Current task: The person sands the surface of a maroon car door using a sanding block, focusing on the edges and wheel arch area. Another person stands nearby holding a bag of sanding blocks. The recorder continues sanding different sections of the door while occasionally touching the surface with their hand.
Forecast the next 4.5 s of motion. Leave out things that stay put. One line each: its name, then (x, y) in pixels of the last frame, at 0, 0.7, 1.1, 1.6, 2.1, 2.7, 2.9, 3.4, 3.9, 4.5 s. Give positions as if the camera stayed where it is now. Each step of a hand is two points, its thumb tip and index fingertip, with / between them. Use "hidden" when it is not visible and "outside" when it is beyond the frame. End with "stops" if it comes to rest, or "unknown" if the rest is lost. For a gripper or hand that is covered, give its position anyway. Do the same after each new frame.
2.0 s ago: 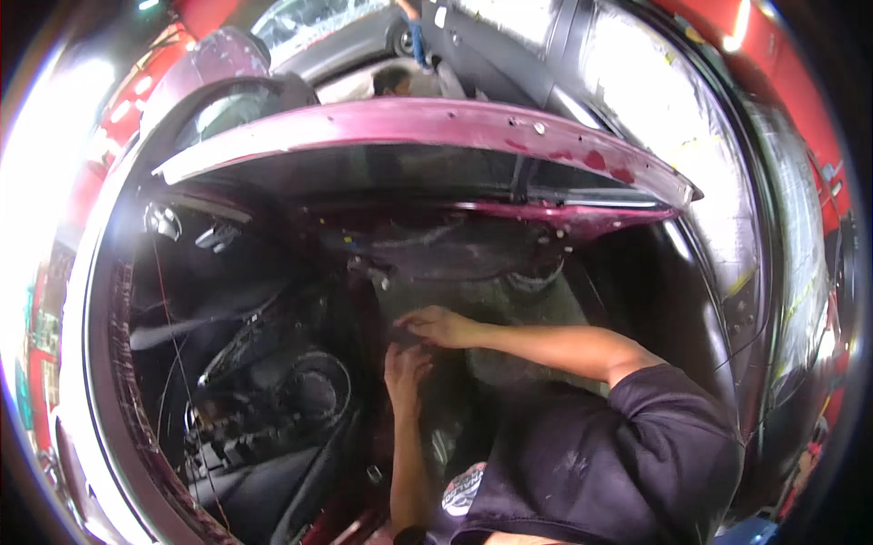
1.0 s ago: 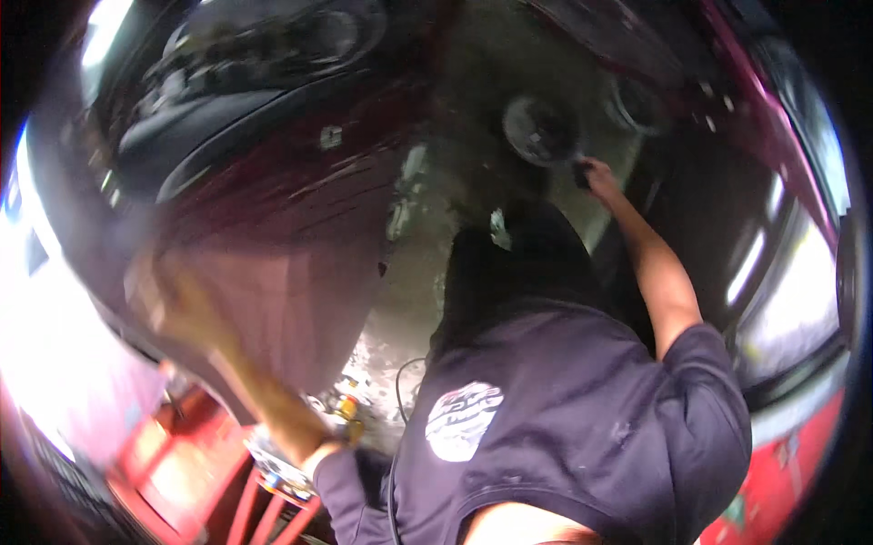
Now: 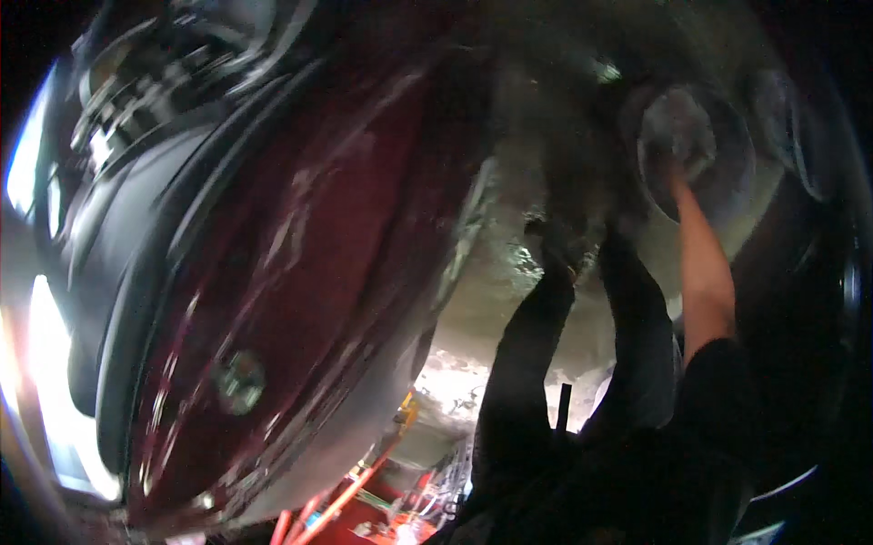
yellow sanding block wrapped in dark sandpaper: (611, 244) (187, 495) (159, 470) (159, 506) (174, 457) (184, 453) (213, 418) (251, 406) (177, 463) (207, 463)
left hand: (89, 485)/(78, 481) (101, 495)/(97, 480) (102, 526)/(87, 505) unknown
right hand: (660, 161)/(663, 144) (243, 513)/(188, 504) (193, 483)/(152, 471) (182, 514)/(134, 500) (205, 469)/(161, 453) (215, 474)/(183, 450) (239, 437)/(198, 413) (297, 422)/(240, 404) (242, 471)/(172, 480) (264, 473)/(195, 469)

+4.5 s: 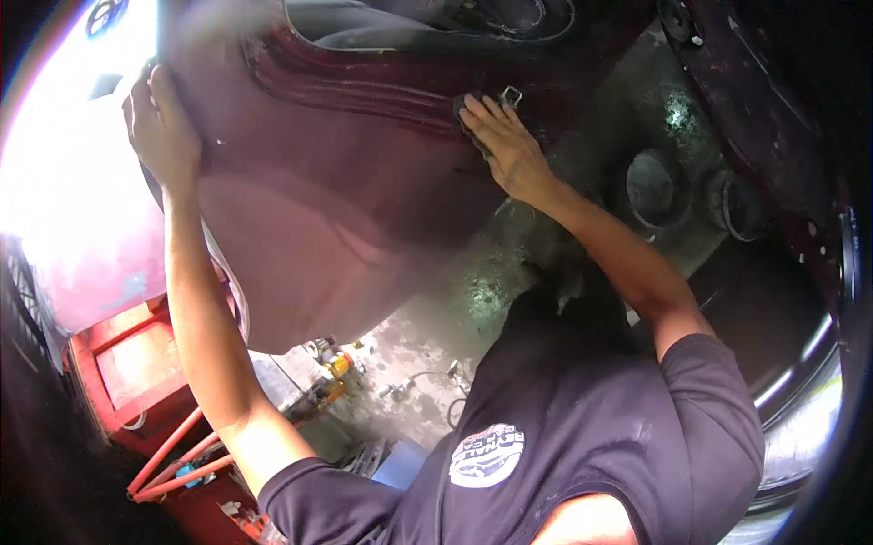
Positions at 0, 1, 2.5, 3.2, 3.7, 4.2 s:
yellow sanding block wrapped in dark sandpaper: (468, 119) (450, 111) (405, 103) (292, 89) (352, 113) (374, 122)
left hand: (161, 71)/(151, 63) (164, 73)/(155, 64) (165, 74)/(154, 66) (164, 76)/(157, 66) (159, 108)/(150, 85) (151, 99)/(147, 79)
right hand: (485, 153)/(458, 113) (443, 117)/(449, 98) (380, 114)/(398, 97) (306, 104)/(332, 89) (374, 124)/(380, 109) (397, 129)/(399, 119)

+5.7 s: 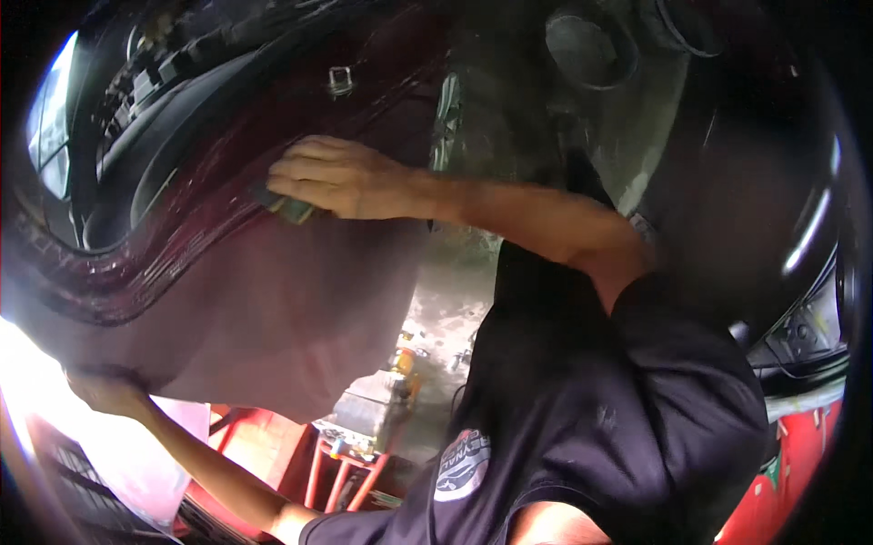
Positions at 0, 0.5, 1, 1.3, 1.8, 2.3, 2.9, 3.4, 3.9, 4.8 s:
yellow sanding block wrapped in dark sandpaper: (286, 203) (365, 139) (392, 81) (364, 76) (377, 101) (357, 85) (369, 115) (340, 106) (315, 104) (222, 181)
left hand: (69, 374)/(68, 359) (70, 374)/(68, 362) (69, 379)/(69, 366) (76, 389)/(74, 377) (84, 402)/(79, 384) (83, 395)/(80, 382) (89, 388)/(77, 380) (92, 391)/(79, 379) (82, 389)/(77, 374) (82, 354)/(64, 348)
right hand: (327, 191)/(288, 177) (393, 133)/(369, 105) (399, 97)/(375, 77) (390, 90)/(356, 79) (399, 99)/(360, 93) (388, 90)/(349, 81) (393, 124)/(363, 98) (356, 120)/(340, 104) (336, 107)/(324, 94) (258, 170)/(226, 163)

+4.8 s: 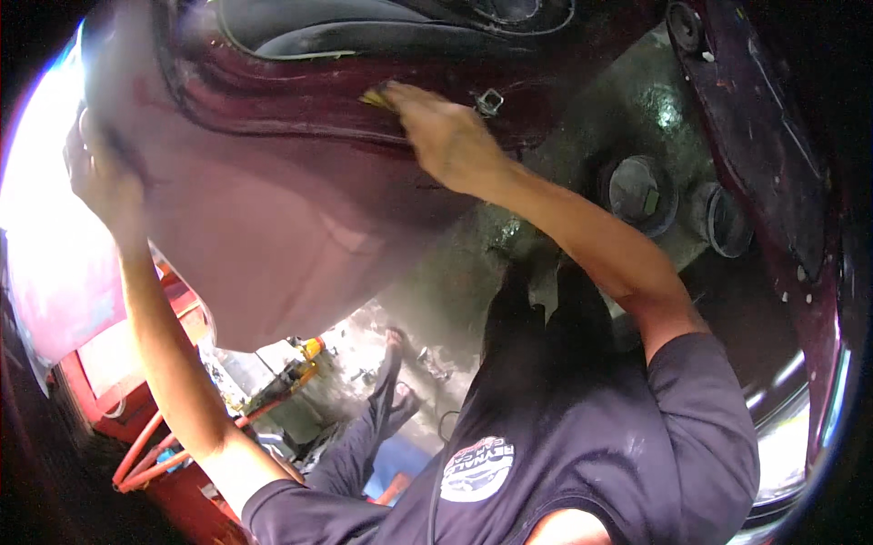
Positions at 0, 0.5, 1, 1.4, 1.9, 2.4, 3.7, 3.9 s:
yellow sanding block wrapped in dark sandpaper: (381, 97) (481, 102) (614, 189) (648, 219) (672, 242) (676, 237) (706, 272) (705, 259)
right hand: (417, 117)/(397, 88) (477, 112)/(462, 87) (611, 211)/(598, 178) (652, 240)/(642, 205) (668, 259)/(654, 227) (671, 262)/(663, 227) (700, 285)/(698, 256) (699, 274)/(698, 244)

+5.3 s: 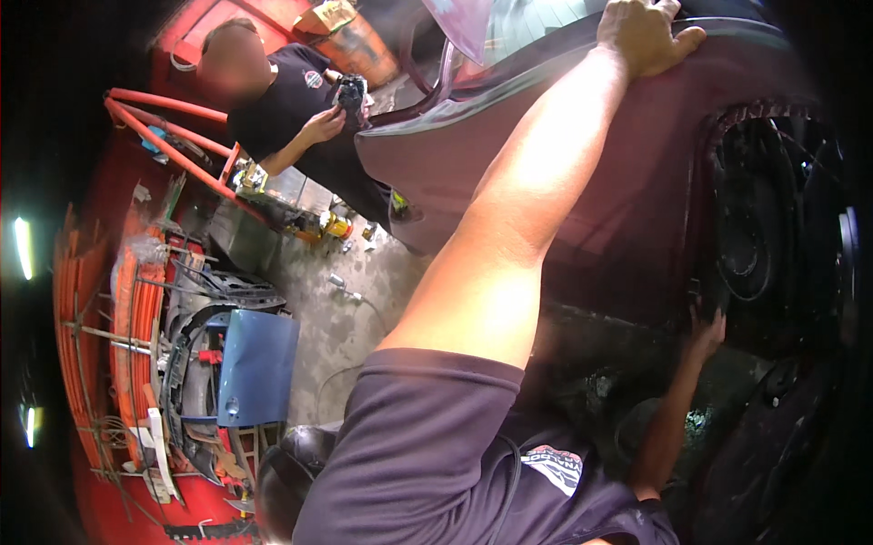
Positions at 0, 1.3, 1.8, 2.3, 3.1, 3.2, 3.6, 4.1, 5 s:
left hand: (695, 36)/(669, 19) (465, 260)/(466, 256) (455, 339)/(460, 336) (404, 238)/(414, 233) (376, 208)/(386, 205) (381, 216)/(391, 213) (372, 189)/(382, 184) (414, 252)/(418, 251) (418, 242)/(423, 233)
right hand: (717, 308)/(717, 299) (588, 254)/(595, 256) (568, 233)/(573, 231) (588, 264)/(587, 259) (396, 163)/(392, 155) (390, 160)/(379, 152) (415, 171)/(413, 170) (398, 169)/(395, 168) (428, 180)/(430, 178)

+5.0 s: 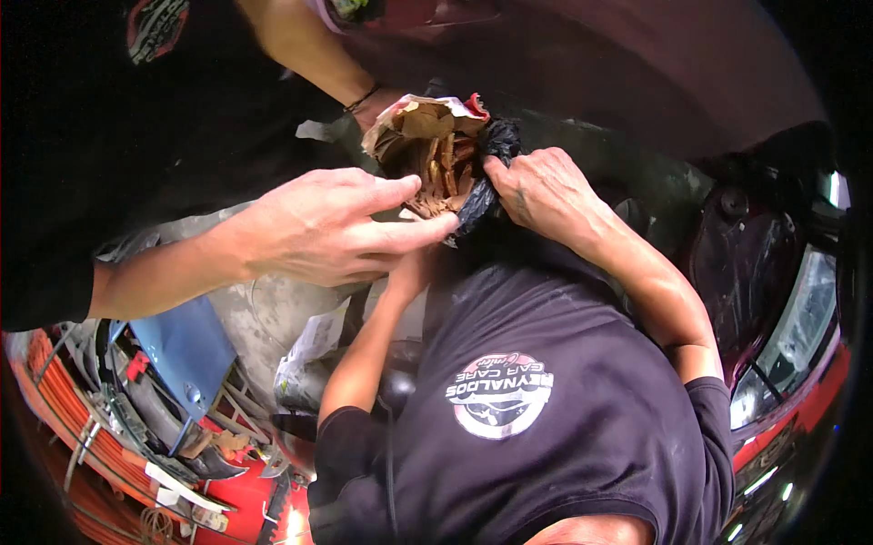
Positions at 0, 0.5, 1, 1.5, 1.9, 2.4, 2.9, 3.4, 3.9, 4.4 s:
left hand: (437, 244)/(442, 227) (495, 265)/(502, 245) (504, 256)/(502, 224) (498, 269)/(495, 239) (491, 263)/(488, 239) (478, 263)/(476, 234) (475, 262)/(467, 236) (458, 246)/(456, 232) (458, 246)/(464, 230) (451, 181)/(437, 178)
right hand: (507, 185)/(505, 175) (545, 197)/(550, 191) (545, 206)/(525, 184) (538, 214)/(526, 194) (535, 217)/(513, 187) (530, 219)/(508, 192) (523, 222)/(501, 199) (519, 228)/(501, 208) (517, 227)/(501, 206) (515, 226)/(505, 216)

